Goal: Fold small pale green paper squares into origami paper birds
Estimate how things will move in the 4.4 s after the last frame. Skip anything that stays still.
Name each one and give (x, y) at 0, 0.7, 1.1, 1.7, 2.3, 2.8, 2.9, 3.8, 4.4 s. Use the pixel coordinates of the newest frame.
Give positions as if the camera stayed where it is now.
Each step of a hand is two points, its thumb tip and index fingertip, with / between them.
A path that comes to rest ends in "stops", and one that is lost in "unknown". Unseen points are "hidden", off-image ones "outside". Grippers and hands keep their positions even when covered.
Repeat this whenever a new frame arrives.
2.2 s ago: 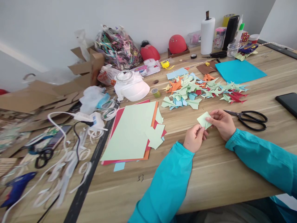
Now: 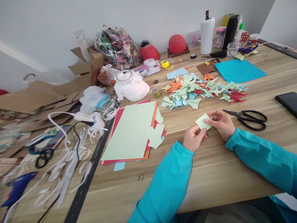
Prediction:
left hand: (207, 129)/(207, 133) (206, 129)/(206, 133) (205, 131)/(206, 133) (207, 127)/(207, 134) (208, 128)/(208, 136) (209, 129)/(208, 136) (209, 130)/(208, 136) (205, 129)/(206, 135) (201, 130)/(204, 133)
right hand: (205, 121)/(208, 116) (205, 119)/(209, 114) (206, 118)/(210, 113) (204, 124)/(206, 117) (203, 124)/(207, 131) (203, 126)/(206, 134) (203, 127)/(206, 134) (206, 119)/(209, 127) (208, 116)/(211, 122)

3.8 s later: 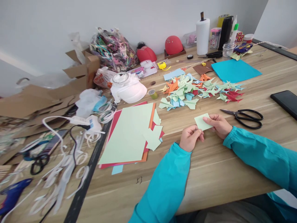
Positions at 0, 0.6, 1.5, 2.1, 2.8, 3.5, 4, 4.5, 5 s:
small pale green folded paper: (203, 122) (204, 120) (200, 126) (201, 125) (201, 126) (201, 123) (202, 127) (202, 129) (201, 126)
left hand: (203, 129)/(203, 135) (199, 130)/(201, 133) (206, 130)/(206, 135) (206, 130)/(206, 135) (204, 129)/(204, 132) (196, 123)/(195, 129) (200, 125)/(199, 131) (196, 122)/(196, 134) (199, 123)/(197, 129)
right hand: (203, 119)/(207, 127) (205, 116)/(208, 122) (200, 123)/(205, 137) (200, 131)/(203, 138) (201, 128)/(205, 137) (201, 129)/(205, 136) (198, 135)/(202, 139) (198, 137)/(203, 141) (197, 136)/(202, 139)

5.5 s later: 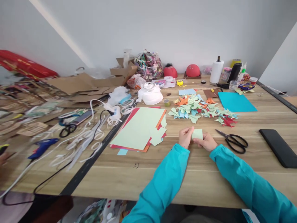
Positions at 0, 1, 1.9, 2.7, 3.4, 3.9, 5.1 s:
left hand: (194, 127)/(190, 136) (196, 128)/(195, 133) (192, 127)/(192, 135) (196, 129)/(198, 129) (193, 127)/(196, 129) (196, 129)/(198, 129) (196, 130)/(198, 132)
right hand: (193, 140)/(195, 143) (195, 135)/(196, 140) (194, 136)/(196, 141) (200, 133)/(200, 125) (199, 133)/(198, 129) (199, 134)/(196, 133) (195, 135)/(197, 137)

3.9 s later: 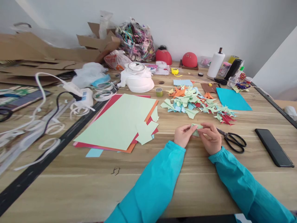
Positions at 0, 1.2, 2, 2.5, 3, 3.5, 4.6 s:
left hand: (198, 126)/(198, 126) (197, 128)/(197, 130) (196, 127)/(194, 134) (199, 129)/(195, 135) (198, 128)/(195, 133) (198, 128)/(194, 134) (198, 127)/(190, 135)
right hand: (200, 133)/(197, 132) (195, 134)/(196, 136) (195, 134)/(196, 137) (195, 134)/(196, 136) (196, 133)/(199, 139) stops

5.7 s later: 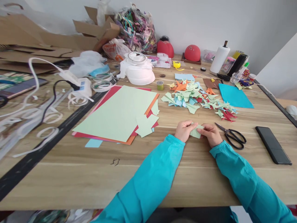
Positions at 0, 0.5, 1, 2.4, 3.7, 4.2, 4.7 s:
small pale green folded paper: (196, 131) (197, 131) (197, 133) (195, 127) (201, 130) (198, 122) (198, 123)
left hand: (199, 123)/(192, 131) (199, 121)/(195, 128) (200, 124)/(195, 132) (194, 118)/(192, 126) (202, 130)/(199, 132) (198, 124)/(196, 124) (199, 124)/(197, 128)
right hand: (197, 130)/(199, 133) (198, 130)/(198, 133) (198, 129)/(196, 132) (199, 127)/(199, 132) (203, 124)/(202, 125) (198, 127)/(197, 130) (197, 130)/(196, 132)

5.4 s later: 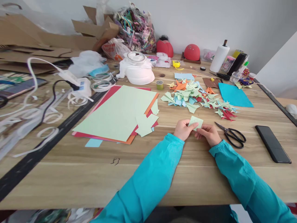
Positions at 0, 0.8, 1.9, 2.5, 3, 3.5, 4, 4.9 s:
left hand: (200, 123)/(198, 126) (195, 119)/(194, 121) (197, 120)/(195, 123) (197, 119)/(195, 128) (199, 119)/(197, 126) (197, 122)/(196, 125) (194, 121)/(195, 124) (200, 123)/(199, 126)

